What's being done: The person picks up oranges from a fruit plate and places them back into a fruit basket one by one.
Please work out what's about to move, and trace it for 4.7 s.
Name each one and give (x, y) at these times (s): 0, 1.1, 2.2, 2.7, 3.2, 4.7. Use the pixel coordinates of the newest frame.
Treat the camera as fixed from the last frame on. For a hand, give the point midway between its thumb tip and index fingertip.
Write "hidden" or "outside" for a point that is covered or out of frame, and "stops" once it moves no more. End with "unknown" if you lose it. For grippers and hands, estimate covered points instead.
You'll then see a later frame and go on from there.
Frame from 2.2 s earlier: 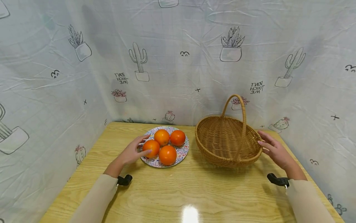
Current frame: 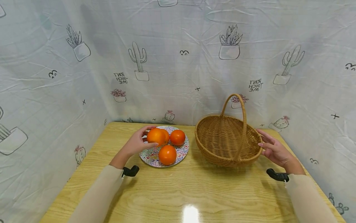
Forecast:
orange: (156, 138) (184, 128) (216, 122) (222, 125) (220, 132) (225, 153)
left hand: (155, 136) (185, 126) (217, 120) (222, 123) (220, 130) (200, 131)

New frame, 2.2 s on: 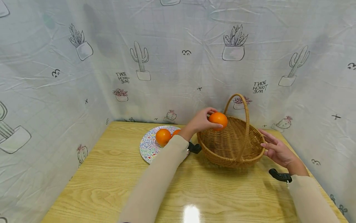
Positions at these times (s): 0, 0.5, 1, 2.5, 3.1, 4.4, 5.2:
orange: (218, 121) (224, 125) (222, 132) (226, 154) stops
left hand: (219, 120) (224, 123) (222, 130) (202, 131) (183, 135) (163, 149) (166, 156)

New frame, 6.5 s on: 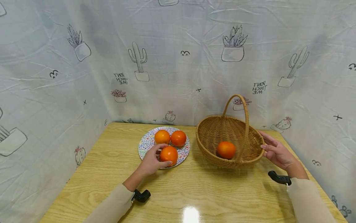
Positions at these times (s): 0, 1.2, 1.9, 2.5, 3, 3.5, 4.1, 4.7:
orange: (169, 156) (171, 155) (179, 143) (190, 131) (200, 125) (208, 122) (219, 122) (218, 126)
left hand: (168, 155) (169, 152) (178, 139) (188, 129) (198, 121) (208, 119) (219, 119) (218, 123)

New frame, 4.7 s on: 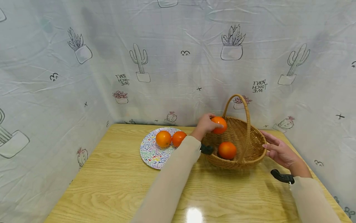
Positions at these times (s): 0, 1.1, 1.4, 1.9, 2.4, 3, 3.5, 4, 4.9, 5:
orange: (218, 125) (234, 147) stops
left hand: (219, 122) (220, 122) (216, 122) (206, 121) (195, 122) (176, 122) (166, 126) (164, 133) (162, 136) (162, 136)

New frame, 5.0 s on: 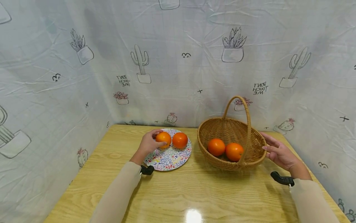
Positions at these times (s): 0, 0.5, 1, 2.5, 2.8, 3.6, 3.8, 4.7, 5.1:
orange: (163, 140) (163, 140) (164, 139) (163, 139) (164, 139) (163, 139) (162, 141) (165, 138) (171, 134)
left hand: (163, 138) (163, 137) (163, 137) (162, 137) (163, 137) (161, 137) (160, 138) (164, 136) (171, 132)

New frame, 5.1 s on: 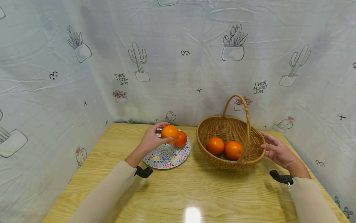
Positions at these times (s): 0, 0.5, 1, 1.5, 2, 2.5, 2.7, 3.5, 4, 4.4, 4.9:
orange: (170, 134) (181, 129) (191, 124) (203, 122) (212, 120) (217, 119) (219, 119) (219, 125) (232, 141) stops
left hand: (170, 132) (180, 126) (191, 121) (203, 118) (213, 116) (217, 116) (218, 116) (219, 123) (219, 127) (215, 124) (200, 121)

